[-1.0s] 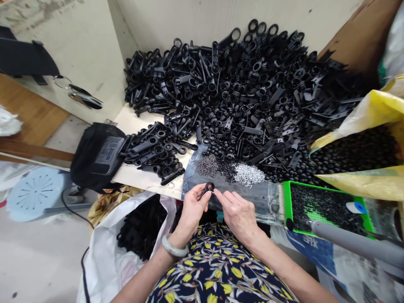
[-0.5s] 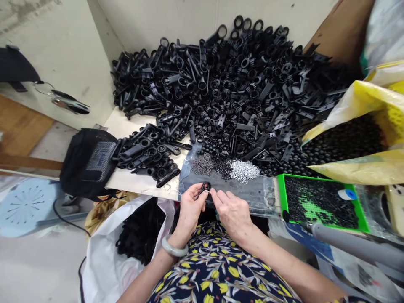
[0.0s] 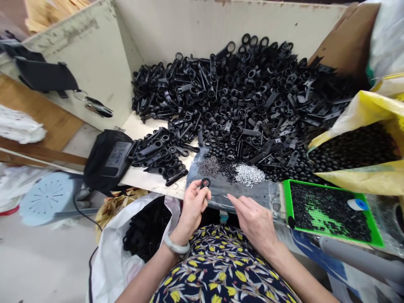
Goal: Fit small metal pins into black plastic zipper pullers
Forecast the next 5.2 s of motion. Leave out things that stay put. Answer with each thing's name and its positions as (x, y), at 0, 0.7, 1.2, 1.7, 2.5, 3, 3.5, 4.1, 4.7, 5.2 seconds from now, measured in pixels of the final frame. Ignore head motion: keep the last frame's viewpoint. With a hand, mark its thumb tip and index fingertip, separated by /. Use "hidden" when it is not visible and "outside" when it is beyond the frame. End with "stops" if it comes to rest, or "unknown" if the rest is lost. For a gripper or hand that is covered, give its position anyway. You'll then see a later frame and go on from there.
black plastic zipper puller: (205, 186) (203, 193) (149, 140) hidden hidden hidden hidden hidden hidden hidden
black plastic zipper puller: hidden hidden hidden hidden (197, 188) (212, 177) (201, 184) (205, 193) (197, 188) (198, 186)
thin metal pin tool: (226, 197) (220, 188) (214, 188) (220, 186) (215, 177) (226, 184) (219, 182) (217, 192) (224, 178) (217, 179)
left hand: (210, 185)/(205, 184) (206, 196)/(207, 185) (152, 149)/(151, 138) (204, 135)/(199, 139) (203, 185)/(205, 181) (212, 179)/(212, 182) (209, 181)/(207, 192) (215, 194)/(214, 199) (210, 186)/(208, 189) (211, 186)/(209, 189)
right hand: (237, 205)/(227, 196) (224, 191)/(217, 185) (221, 193)/(214, 188) (224, 190)/(217, 186) (215, 178)/(217, 177) (228, 185)/(225, 185) (220, 183)/(217, 184) (218, 192)/(217, 197) (225, 180)/(222, 181) (219, 179)/(216, 182)

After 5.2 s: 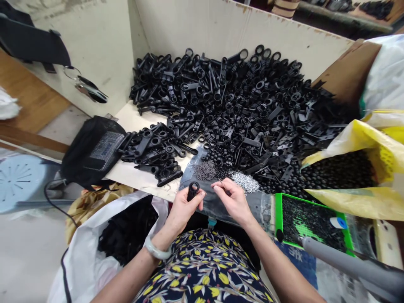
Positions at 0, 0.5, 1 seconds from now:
thin metal pin tool: (213, 185) (208, 194) (209, 196)
right hand: (215, 186)/(211, 188) (211, 194)/(206, 196) (212, 196)/(209, 197)

